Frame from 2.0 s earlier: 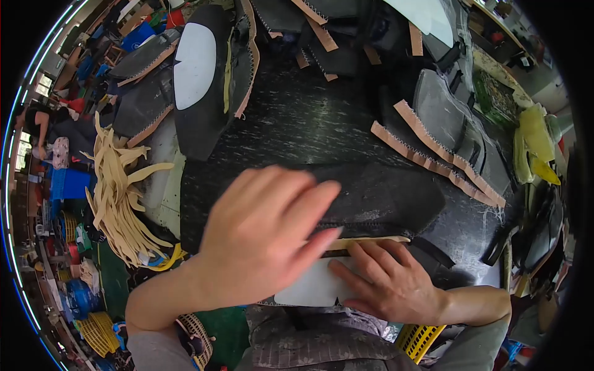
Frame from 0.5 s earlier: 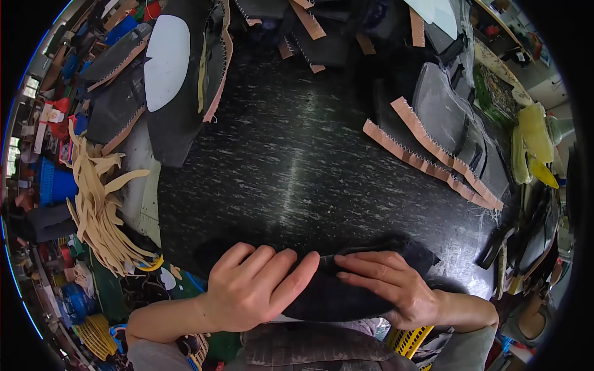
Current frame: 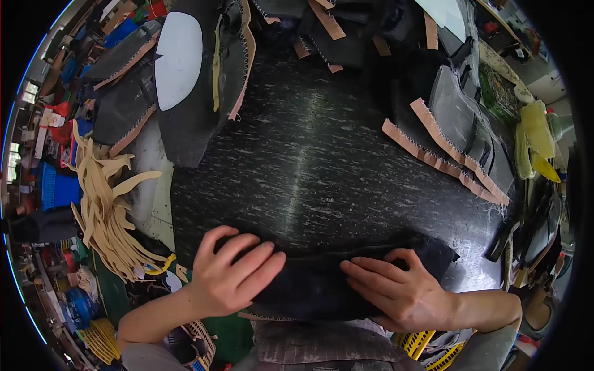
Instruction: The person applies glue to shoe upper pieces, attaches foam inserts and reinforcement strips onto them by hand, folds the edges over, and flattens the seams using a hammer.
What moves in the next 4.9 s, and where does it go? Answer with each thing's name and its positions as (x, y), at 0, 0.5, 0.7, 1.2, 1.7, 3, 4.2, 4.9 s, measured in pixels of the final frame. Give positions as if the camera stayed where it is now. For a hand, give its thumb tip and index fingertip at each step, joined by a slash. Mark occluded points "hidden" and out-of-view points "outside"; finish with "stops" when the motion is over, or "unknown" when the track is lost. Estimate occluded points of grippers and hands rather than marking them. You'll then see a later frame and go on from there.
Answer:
black shoe upper with tan trim: (320, 283) (311, 284) (311, 286) (334, 271) (399, 211) (536, 228) stops
black shoe upper with tan trim: (466, 130) (466, 130) (466, 130) (466, 130) (466, 130) (481, 145) (370, 219) (370, 219)
white notched insert: hidden hidden hidden hidden outside outside outside (236, 105)
left hand: (274, 278)/(286, 260) (270, 273)/(278, 263) (268, 285)/(275, 270) (284, 313)/(303, 269) (418, 309)/(424, 269) (485, 184)/(512, 136) (442, 23)/(445, 2) (57, 116)/(61, 70)
right hand: (372, 312)/(349, 279) (344, 305)/(318, 280) (344, 304)/(318, 284) (359, 314)/(359, 295) (439, 295)/(431, 267) (538, 206)/(551, 183) (453, 18)/(455, 4) (467, 287)/(469, 146)

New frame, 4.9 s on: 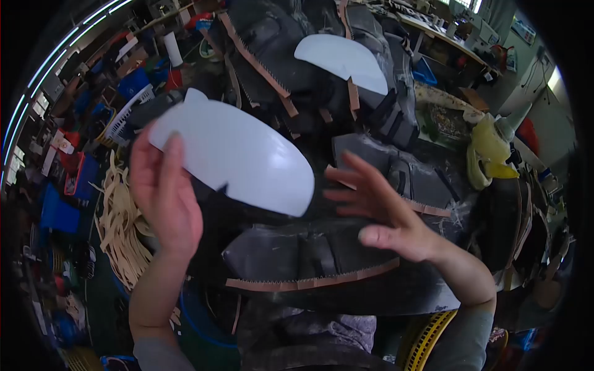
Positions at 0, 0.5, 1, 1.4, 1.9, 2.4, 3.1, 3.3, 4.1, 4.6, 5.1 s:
black shoe upper with tan trim: (311, 249) (311, 249) (311, 249) (332, 244) (325, 232) (314, 243) (245, 280) stops
white notched insert: (232, 156) (319, 255) (321, 254) (307, 248) (331, 255) (309, 257) (269, 307) stops
beige reinforcement strip: hidden hidden hidden hidden hidden hidden hidden hidden (106, 238) (100, 251) (96, 262)
left hand: (168, 142)/(163, 123) (280, 273)/(281, 244) (286, 272)/(292, 249) (306, 268)/(309, 255) (314, 282)/(319, 263) (302, 289)/(308, 275) (150, 260)/(142, 251) (112, 242)/(99, 232) (112, 240)/(103, 239) (115, 245)/(107, 236) (91, 258)/(96, 242)
right hand: (354, 235)/(344, 161) (364, 257)/(361, 230) (360, 259)/(356, 231) (371, 275)/(355, 260) (385, 280)/(381, 266) (344, 278)/(337, 263) (246, 276)/(234, 262) (149, 235)/(138, 228) (118, 236)/(109, 226) (108, 260)/(94, 244) (119, 255)/(109, 252)

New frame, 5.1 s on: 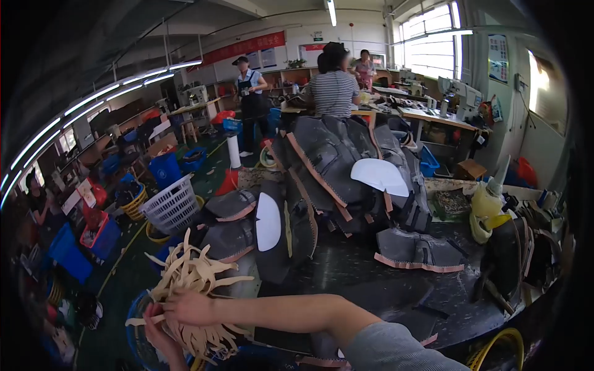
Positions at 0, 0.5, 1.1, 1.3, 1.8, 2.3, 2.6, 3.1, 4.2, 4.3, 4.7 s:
black shoe upper with tan trim: (381, 301) (381, 301) (381, 301) (381, 301) (381, 301) (381, 301) (381, 301) (381, 301) (345, 361) (345, 361) (351, 362)
beige reinforcement strip: (148, 320) (129, 333) (136, 326) (145, 321) (177, 340) (345, 346) (382, 318) (375, 313) (358, 319) stops
left hand: (142, 315)/(148, 303) (136, 332)/(143, 312) (136, 323)/(147, 305) (140, 330)/(153, 313) (180, 340)/(199, 325) (350, 347)/(355, 333) (369, 329)/(373, 321) (369, 319)/(371, 310) (349, 328)/(350, 321) stops
right hand: (181, 320)/(169, 315) (189, 333)/(159, 314) (178, 324)/(172, 317) (185, 322)/(183, 323) (222, 297)/(220, 311) (396, 340)/(386, 332) (414, 315)/(414, 306) (406, 309)/(409, 304) (395, 325)/(378, 319) (390, 326)/(373, 318) (384, 327)/(365, 319)

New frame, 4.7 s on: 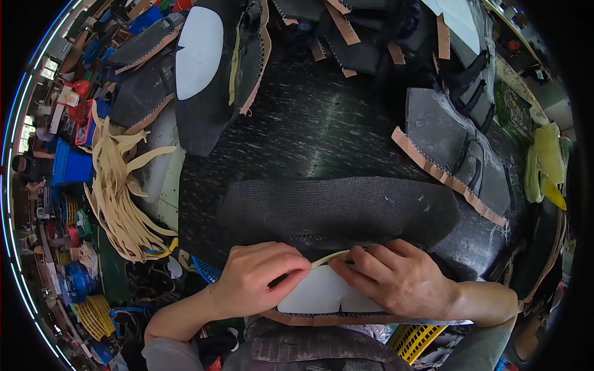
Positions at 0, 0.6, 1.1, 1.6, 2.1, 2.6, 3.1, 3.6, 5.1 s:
black shoe upper with tan trim: (334, 241) (332, 238) (334, 239) (363, 265) (332, 268) (328, 284) (295, 282) (299, 282) (549, 256)
black shoe upper with tan trim: (457, 153) (457, 153) (457, 153) (457, 153) (457, 153) (457, 153) (457, 153) (457, 153) (561, 161)
white notched insert: (325, 292) (325, 292) (325, 292) (325, 292) (325, 292) (289, 312) hidden hidden hidden
left hand: (303, 264)/(305, 260) (292, 260)/(295, 254) (271, 255)/(274, 235) (375, 285)/(386, 266) (364, 300)/(359, 288) (301, 271)/(313, 252) (251, 267)/(269, 241) (261, 271)/(272, 258) (546, 140)/(561, 130)
right hand: (366, 284)/(340, 261) (356, 285)/(331, 252) (351, 320)/(340, 278) (361, 323)/(371, 282) (424, 323)/(430, 266) (363, 310)/(349, 272) (331, 307)/(316, 270) (335, 310)/(321, 287) unknown

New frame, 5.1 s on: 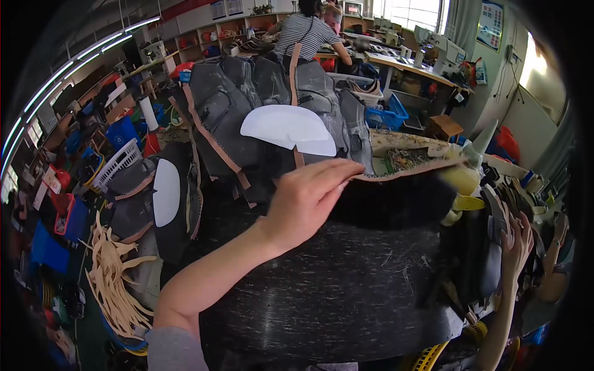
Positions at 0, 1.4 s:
black shoe upper with tan trim: (497, 246) (499, 258)
black shoe upper with tan trim: (394, 193) (256, 301)
left hand: (344, 198)/(356, 183) (276, 121)/(278, 104)
right hand: (511, 230)/(518, 217) (324, 124)/(325, 103)

